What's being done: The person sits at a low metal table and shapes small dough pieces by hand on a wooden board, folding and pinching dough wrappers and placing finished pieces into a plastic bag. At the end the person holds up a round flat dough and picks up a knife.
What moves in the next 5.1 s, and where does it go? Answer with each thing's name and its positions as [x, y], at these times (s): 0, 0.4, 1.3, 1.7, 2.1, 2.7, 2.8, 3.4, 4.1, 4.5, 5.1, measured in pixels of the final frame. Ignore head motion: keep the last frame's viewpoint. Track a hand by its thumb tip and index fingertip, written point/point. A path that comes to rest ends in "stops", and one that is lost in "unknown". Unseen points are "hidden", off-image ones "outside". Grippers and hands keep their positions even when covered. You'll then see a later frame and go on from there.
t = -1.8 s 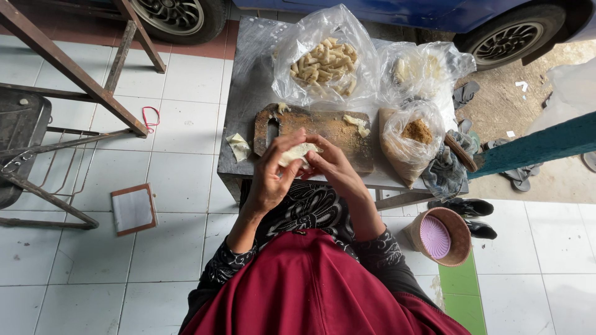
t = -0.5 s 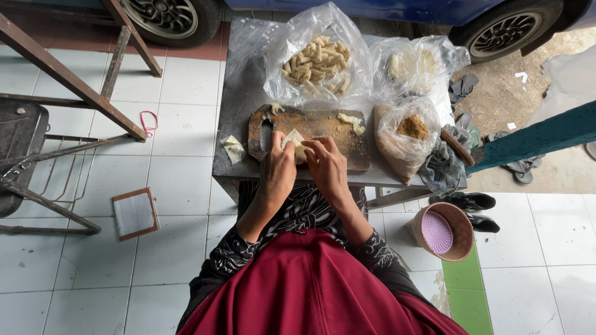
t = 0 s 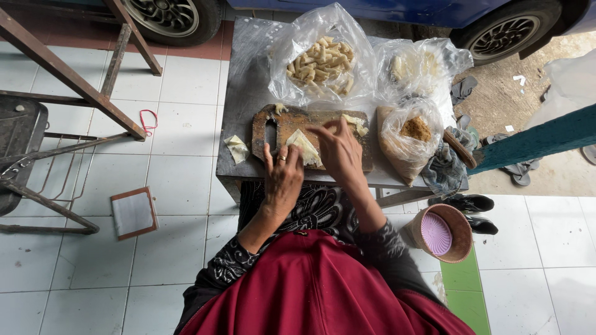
left hand: [298, 161]/[297, 145] [300, 165]/[297, 146] [300, 162]/[298, 142] [299, 164]/[296, 149] [299, 164]/[297, 145] [299, 165]/[298, 144] [300, 166]/[298, 144] [297, 166]/[297, 148] [286, 161]/[290, 151] [277, 153]/[276, 149] [285, 158]/[279, 158]
right hand: [317, 137]/[305, 130] [292, 108]/[275, 95] [317, 114]/[295, 124] [317, 148]/[296, 138] [317, 117]/[290, 112] [326, 119]/[296, 130] [325, 132]/[297, 134] [322, 139]/[294, 133] [410, 115]/[416, 111] [409, 121]/[420, 113] [314, 144]/[325, 137]

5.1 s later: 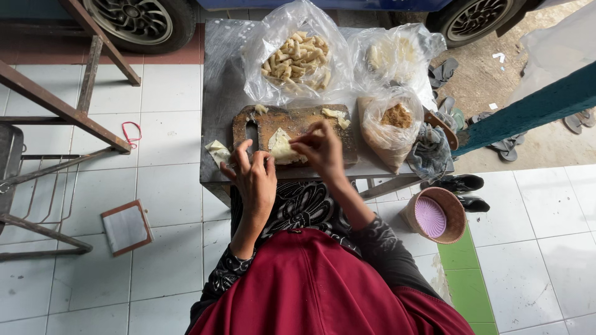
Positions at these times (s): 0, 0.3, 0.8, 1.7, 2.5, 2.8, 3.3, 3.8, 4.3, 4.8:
left hand: [272, 157]/[266, 158] [272, 157]/[268, 159] [272, 162]/[266, 161] [283, 153]/[284, 146] [284, 156]/[279, 157] [284, 152]/[278, 150] [283, 151]/[280, 150] [282, 146]/[277, 145] [283, 146]/[280, 144] [279, 139]/[278, 135]
right hand: [299, 141]/[310, 132] [288, 160]/[284, 150] [307, 160]/[312, 151] [302, 155]/[298, 149] [294, 159]/[295, 150] [288, 154]/[295, 143] [290, 153]/[292, 144] [287, 152]/[290, 145] [289, 150]/[290, 140] [288, 146]/[290, 138]

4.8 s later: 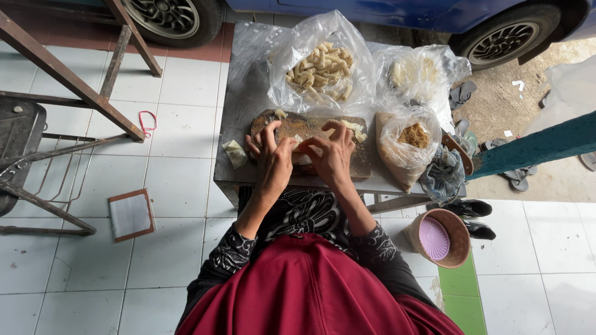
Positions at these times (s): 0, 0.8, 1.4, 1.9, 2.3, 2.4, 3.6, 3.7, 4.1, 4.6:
left hand: [292, 144]/[292, 140] [286, 143]/[288, 136] [286, 156]/[273, 151] [286, 151]/[281, 156] [284, 154]/[277, 155] [284, 153]/[278, 153] [284, 151]/[282, 153] [286, 151]/[284, 153] [289, 150]/[288, 151] [295, 150]/[296, 143]
right hand: [301, 152]/[304, 145] [301, 147]/[306, 136] [346, 83]/[353, 70] [410, 128]/[415, 125] [401, 135]/[404, 132] [401, 135]/[408, 129] [315, 159]/[324, 150] [312, 159]/[321, 153] [312, 154]/[318, 152] [312, 152]/[318, 147]

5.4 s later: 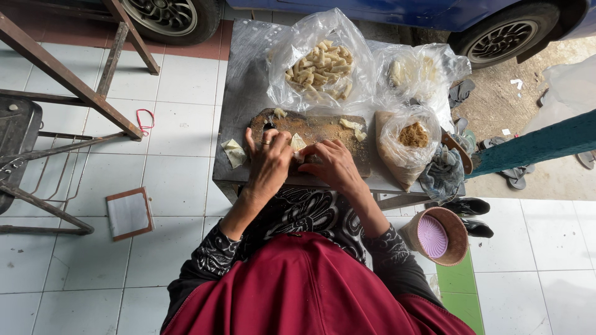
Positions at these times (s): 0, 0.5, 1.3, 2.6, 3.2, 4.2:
right hand: [302, 163]/[307, 153] [303, 148]/[302, 143] [300, 153]/[303, 146] [300, 150]/[301, 142] [308, 142]/[306, 137] [308, 148]/[310, 142]

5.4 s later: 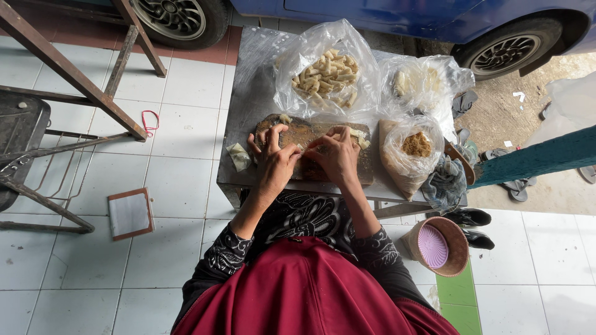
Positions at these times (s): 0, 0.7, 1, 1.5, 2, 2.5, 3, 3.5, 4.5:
triangular dough wrapper: [302, 151] [300, 148] [298, 148] [297, 143] [291, 152] [291, 157] [286, 154] [274, 151] [281, 153]
left hand: [300, 157]/[297, 154] [298, 152]/[294, 149] [295, 151]/[291, 146] [280, 136]/[279, 130] [293, 157]/[290, 150] [296, 163]/[292, 143] [285, 159]/[282, 155] [272, 155]/[272, 146] [282, 156]/[283, 150]
right hand: [307, 156]/[312, 146] [302, 155]/[305, 144] [302, 150]/[305, 142] [300, 140]/[302, 130] [297, 156]/[297, 148] [298, 162]/[299, 148] [327, 161]/[332, 147] [406, 171]/[414, 165] [460, 165]/[471, 163]

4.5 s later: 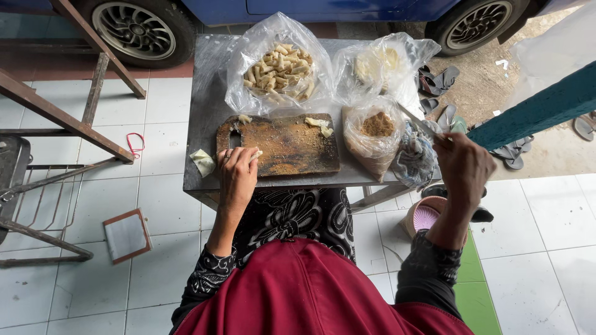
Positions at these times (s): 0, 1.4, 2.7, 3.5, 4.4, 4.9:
wooden-handled knife: [426, 129] [289, 172] [477, 106] [429, 57] [433, 68] [433, 68]
plastic bag of round flat dough wrappers: [380, 65] [380, 65] [386, 71] [369, 57] [402, 0] hidden
left hand: [257, 158]/[257, 151] [242, 129]/[239, 134] [375, 66]/[371, 70] [371, 21]/[374, 20] outside unknown
right hand: [437, 141]/[448, 137] [304, 192]/[306, 173] [433, 165]/[441, 153] [379, 111]/[391, 96] [388, 103]/[398, 95] [414, 74]/[404, 87]

